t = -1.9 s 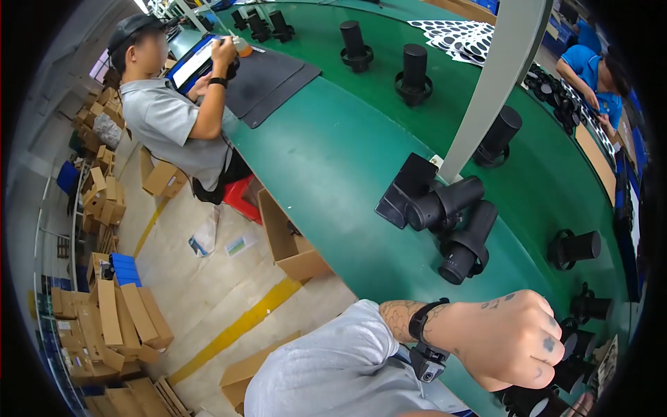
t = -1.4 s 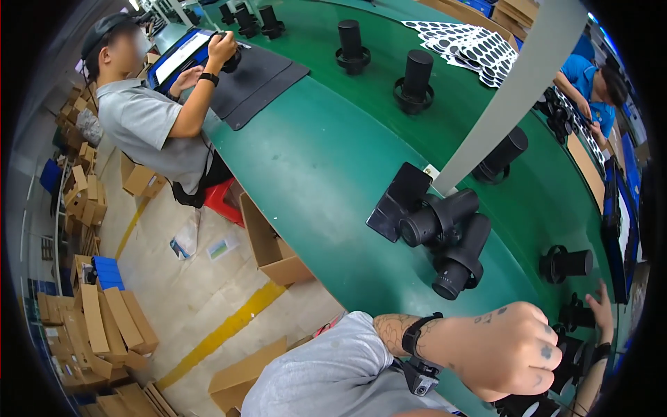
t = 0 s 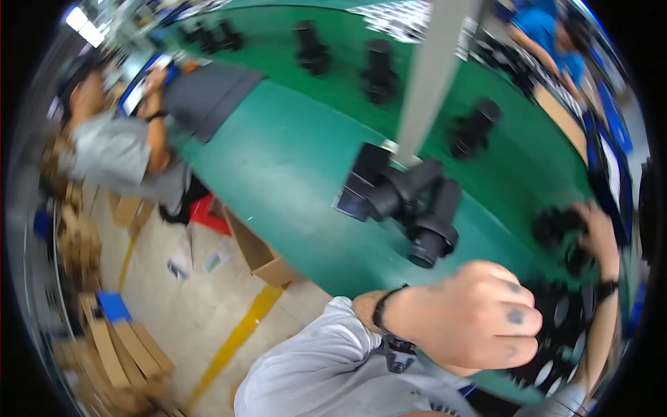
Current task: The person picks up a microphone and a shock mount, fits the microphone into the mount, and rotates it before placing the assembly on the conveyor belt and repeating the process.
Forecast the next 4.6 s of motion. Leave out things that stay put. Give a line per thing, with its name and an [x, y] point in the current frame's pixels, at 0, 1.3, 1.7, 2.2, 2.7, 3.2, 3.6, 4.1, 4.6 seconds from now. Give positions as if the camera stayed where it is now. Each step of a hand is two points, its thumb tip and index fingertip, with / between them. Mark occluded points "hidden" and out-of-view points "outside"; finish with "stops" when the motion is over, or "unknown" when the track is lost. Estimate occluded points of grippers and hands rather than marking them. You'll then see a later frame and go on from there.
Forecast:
black microphone with shock mount: [579, 256] [595, 350] [597, 357] [593, 368] [582, 370] [595, 356] [588, 337] [577, 339] [567, 349]
black microphone with shock mount: [558, 226] [589, 299] [588, 310] [578, 323] [566, 339] [592, 285] [609, 248] [601, 250] [593, 261]
left hand: [498, 354]/[508, 342] [525, 316]/[547, 269] [517, 341]/[546, 339] [506, 370]/[515, 389] [490, 387]/[498, 400] [530, 357]/[548, 359] [526, 375]/[563, 335] [511, 368]/[544, 375] [514, 389]/[526, 393]
right hand: [586, 238]/[576, 205] [598, 307]/[608, 245] [602, 309]/[608, 239] [601, 315]/[600, 238] [593, 326]/[587, 245] [610, 299]/[617, 230] [620, 287]/[630, 222] [622, 295]/[623, 225] [623, 301]/[621, 236]

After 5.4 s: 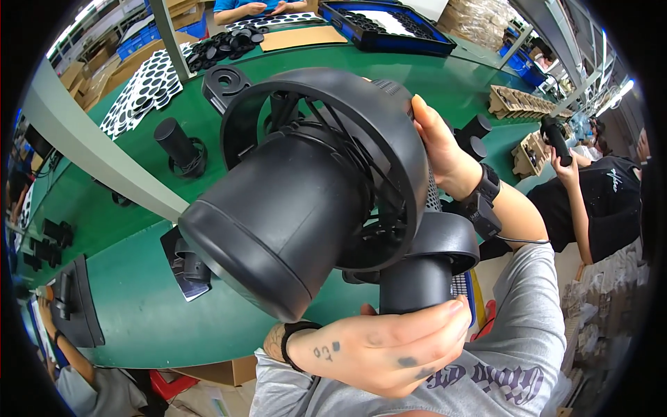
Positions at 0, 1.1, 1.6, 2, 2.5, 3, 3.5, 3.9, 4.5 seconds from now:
black microphone with shock mount: [425, 250] [535, 144] [521, 170] [511, 187] [500, 203] [495, 199] stops
black microphone with shock mount: [318, 182] [564, 106] [530, 136] [510, 152] [491, 166] [519, 170] stops
black microphone with shock mount: [324, 108] [324, 108] [324, 108] [324, 108] [324, 108] [324, 108] [324, 108] [324, 108] [315, 125]
left hand: [416, 352]/[446, 321] [369, 287]/[372, 293] [374, 259]/[369, 275] [366, 259]/[354, 275] [307, 286]/[288, 261] [331, 277]/[310, 247] [333, 262]/[325, 251] [238, 315]/[231, 316] [240, 300]/[231, 308]
right hand: [416, 90]/[350, 93] [531, 139]/[532, 119] unknown

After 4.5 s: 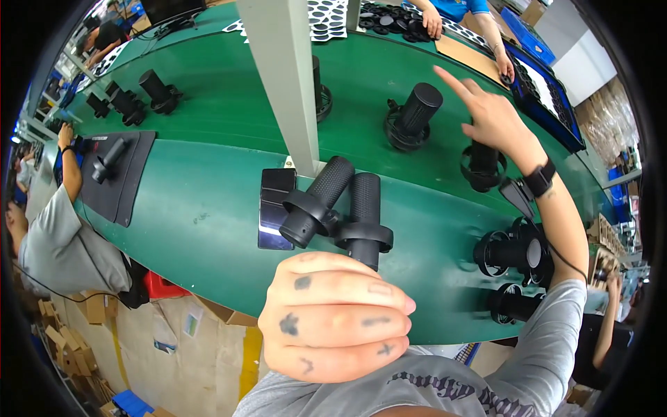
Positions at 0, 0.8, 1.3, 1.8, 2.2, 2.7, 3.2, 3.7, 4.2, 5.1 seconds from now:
black microphone with shock mount: [483, 164] [553, 331] [557, 355] [563, 356] [564, 358] [559, 274] [563, 309] [548, 322] [533, 338] [586, 333]
black microphone with shock mount: [413, 117] [511, 260] [520, 281] [523, 293] [519, 308] [556, 127] [569, 155] [559, 168] [513, 196] [605, 300]
left hand: [403, 317]/[397, 324] [494, 324]/[503, 257] [500, 347]/[534, 342] [488, 362]/[498, 377] [491, 383]/[493, 385] [503, 377]/[525, 314] [495, 349]/[525, 356] [498, 377]/[498, 380] [482, 398]/[491, 393] [496, 321]/[515, 317]
right hand: [477, 128]/[451, 80] [572, 287]/[584, 210] [584, 294]/[562, 209] [590, 292]/[559, 209] [590, 292]/[546, 222] [615, 192]/[592, 168] [622, 220]/[587, 198] [611, 218]/[574, 210] [597, 221]/[565, 189] [610, 292]/[618, 295]

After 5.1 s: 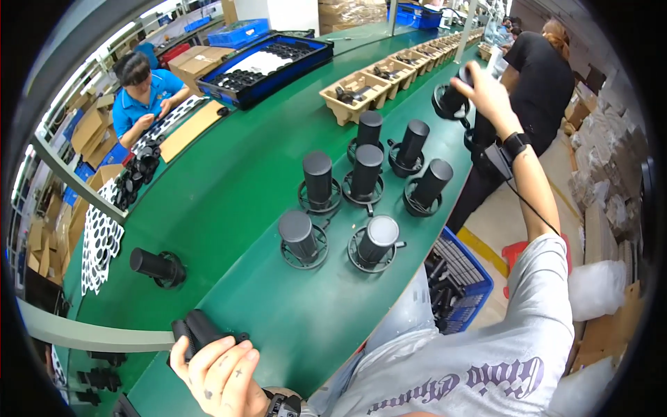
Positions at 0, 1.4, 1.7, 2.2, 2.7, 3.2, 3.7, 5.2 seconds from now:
black microphone with shock mount: [482, 136] [447, 147] [447, 147] [447, 147] [447, 147] hidden hidden hidden
black microphone with shock mount: [455, 94] [415, 117] [415, 117] [415, 117] [415, 117] hidden hidden hidden
black microphone with shock mount: [157, 268] [157, 268] [157, 268] [157, 268] [157, 268] [157, 268] hidden [166, 247]
left hand: [245, 364]/[251, 348] [249, 367]/[231, 350] [261, 400]/[254, 400] [280, 390]/[260, 386] [260, 413]/[246, 408] unknown
right hand: [454, 81]/[465, 68] [443, 112]/[445, 103] [490, 148]/[486, 132] [333, 328]/[328, 330] [177, 258]/[172, 227] [177, 206]/[175, 190] [150, 198]/[141, 196] [140, 242]/[132, 245]

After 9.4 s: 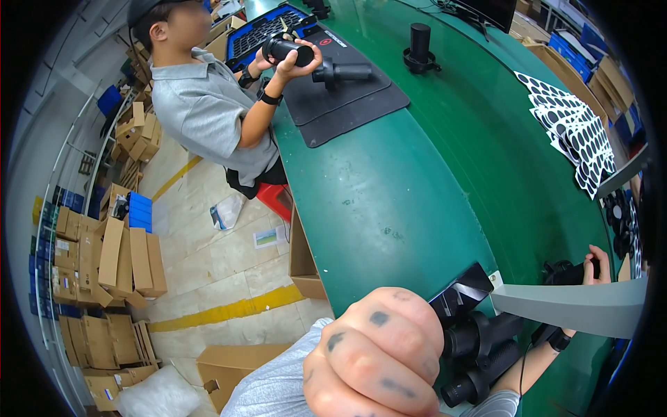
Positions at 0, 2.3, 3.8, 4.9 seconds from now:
black microphone with shock mount: [566, 274] hidden outside outside

